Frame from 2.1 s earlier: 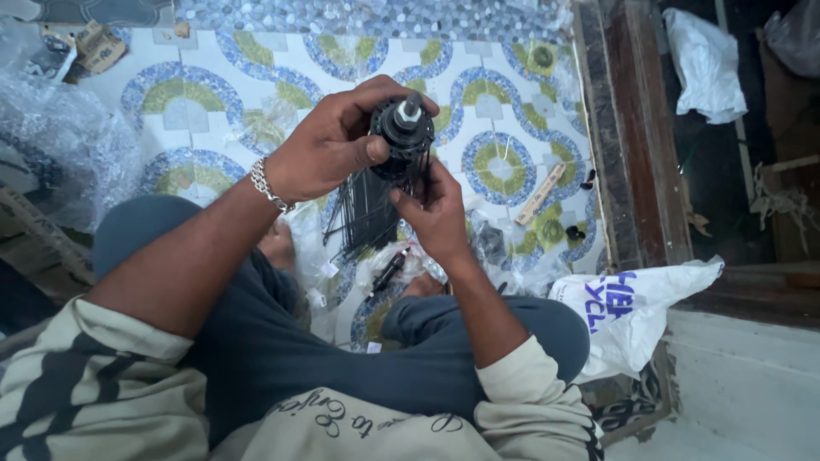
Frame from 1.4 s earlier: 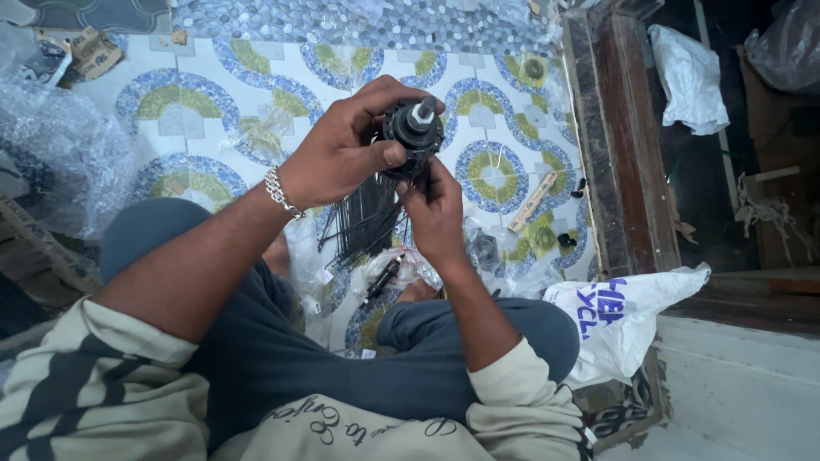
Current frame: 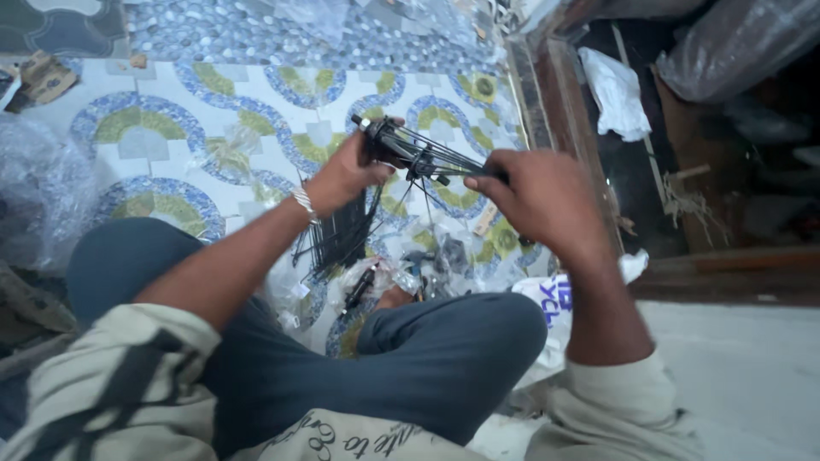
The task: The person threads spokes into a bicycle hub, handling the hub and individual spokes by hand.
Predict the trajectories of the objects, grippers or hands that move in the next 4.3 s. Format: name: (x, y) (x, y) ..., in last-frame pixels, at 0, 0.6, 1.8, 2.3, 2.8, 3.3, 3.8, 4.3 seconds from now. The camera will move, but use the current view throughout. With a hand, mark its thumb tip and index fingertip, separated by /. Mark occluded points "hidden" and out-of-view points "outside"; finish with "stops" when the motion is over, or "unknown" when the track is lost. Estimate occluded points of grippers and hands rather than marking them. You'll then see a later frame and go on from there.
black bicycle hub with threaded spokes: (400, 146) (431, 111) outside (360, 50) (332, 120) (310, 175) (330, 176) (340, 172)
black spoke: hidden hidden (356, 163) (377, 212) (465, 218) (517, 219) (469, 254) (458, 241)
left hand: (397, 167)/(401, 123) (412, 182)/(373, 113) (446, 54)/(423, 64) outside unknown
right hand: (470, 181)/(493, 183) (497, 155)/(522, 161) (352, 196)/(350, 176) (361, 208)/(381, 190) (485, 206)/(476, 190) (506, 219)/(516, 203) (446, 250)/(475, 238) (429, 233)/(452, 223)

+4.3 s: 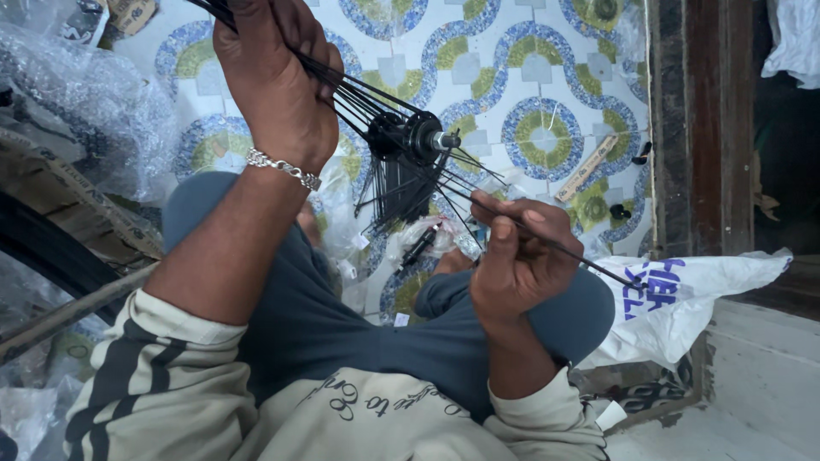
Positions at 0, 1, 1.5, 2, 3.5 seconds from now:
black spoke: (538, 236) (508, 234) (512, 216) hidden hidden
left hand: outside/(285, 49) (282, 5)/(317, 55) outside/(317, 54) unknown
right hand: (504, 221)/(535, 212) (474, 214)/(487, 209) (471, 200)/(486, 189) (494, 216)/(492, 210) (414, 164)/(421, 166)

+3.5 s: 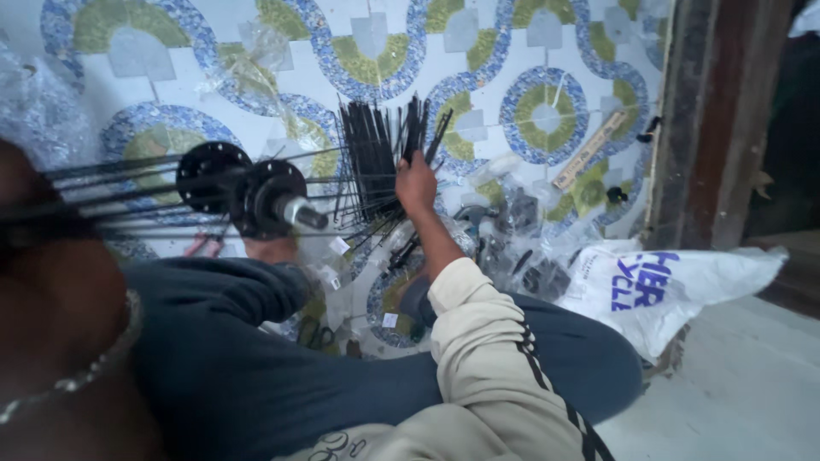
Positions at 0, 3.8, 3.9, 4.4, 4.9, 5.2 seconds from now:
black bicycle hub with threaded spokes: hidden hidden (308, 182) (298, 223) (317, 198) (322, 190)
small bunch of black spokes: hidden (682, 246) (643, 252) (498, 414) (478, 424) (475, 414)
right hand: (399, 154)/(408, 156) (667, 239)/(653, 224) (646, 253)/(624, 235) (463, 387)/(446, 361) (435, 372)/(427, 357) (439, 364)/(430, 350)

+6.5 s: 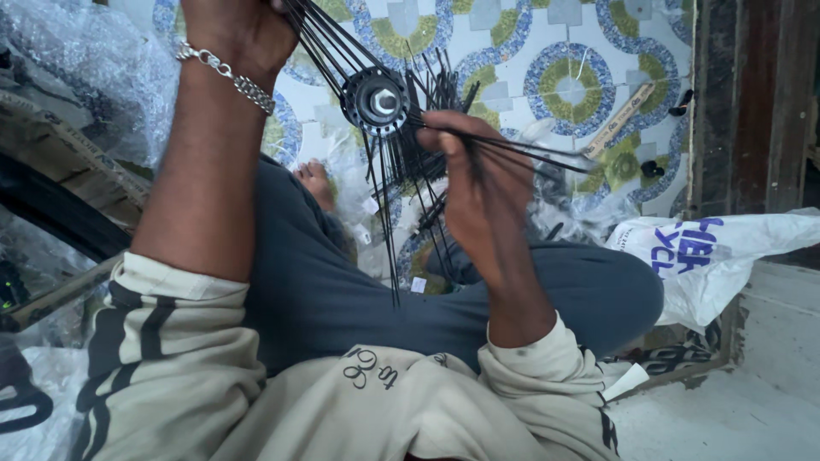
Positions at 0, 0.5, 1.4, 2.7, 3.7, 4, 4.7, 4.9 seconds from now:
black bicycle hub with threaded spokes: (363, 102) (359, 114) (386, 125) (415, 111) (407, 103) stops
small bunch of black spokes: (480, 147) (602, 171) (447, 194) (516, 207) (640, 250) (543, 233) (498, 209) (507, 210)
right hand: (450, 131)/(436, 118) (576, 139)/(559, 126) (445, 158)/(436, 116) (487, 158)/(471, 142) (621, 213)/(586, 176) (508, 201)/(482, 171) (462, 173)/(461, 158) (480, 166)/(471, 161)

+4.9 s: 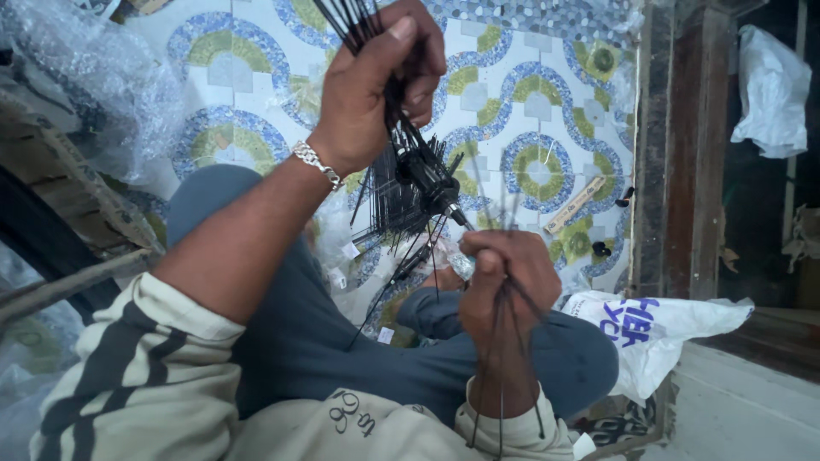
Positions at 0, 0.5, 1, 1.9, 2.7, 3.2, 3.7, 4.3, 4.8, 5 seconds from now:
black bicycle hub with threaded spokes: (428, 179) (426, 178) (424, 181) (418, 184) (420, 171) (407, 189) (407, 191) (405, 164) stops
small bunch of black spokes: (505, 282) (520, 269) (513, 267) (517, 263) (462, 279) (481, 281) (473, 287) (537, 338) (443, 320) (442, 319)
left hand: (403, 22)/(429, 74) (413, 29)/(439, 79) (412, 31)/(442, 83) (398, 25)/(430, 78) (377, 25)/(389, 71) (430, 56)/(440, 91) (429, 67)/(433, 92) (367, 27)/(372, 57) (349, 26)/(354, 63) (352, 26)/(357, 60)
right hand: (487, 242)/(475, 235) (513, 229)/(491, 222) (498, 223)/(479, 221) (504, 222)/(503, 212) (423, 229)/(415, 226) (428, 227)/(417, 223) (416, 238)/(407, 230) (560, 339)/(513, 329) (423, 291)/(418, 273) (422, 290)/(417, 272)

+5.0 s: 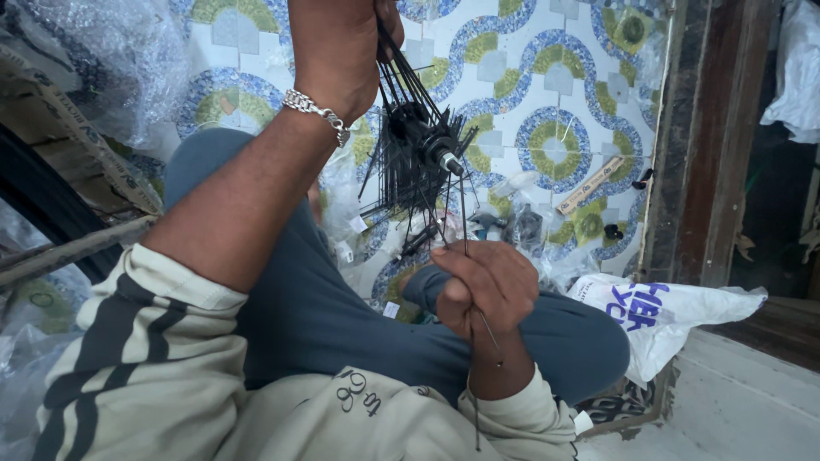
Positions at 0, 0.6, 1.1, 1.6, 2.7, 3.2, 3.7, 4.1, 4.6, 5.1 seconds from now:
black bicycle hub with threaded spokes: (424, 133) (425, 128) (426, 136) (451, 152) (443, 144) (416, 133) (387, 120) (360, 109) (361, 107) (385, 131)
small bunch of black spokes: (469, 301) (451, 306) (467, 270) (497, 238) (589, 266) (573, 208) hidden hidden hidden hidden
left hand: outside/(380, 10) outside/(383, 11) outside/(424, 12) outside/(461, 26) outside/(400, 14) unknown
right hand: (449, 270)/(441, 250) (431, 260)/(428, 247) (443, 226)/(439, 223) (462, 205)/(471, 185) (494, 196)/(474, 192) (586, 220)/(625, 193) (544, 147)/(553, 130) (411, 144)/(419, 145) (417, 150)/(422, 152) (460, 164)/(460, 159)

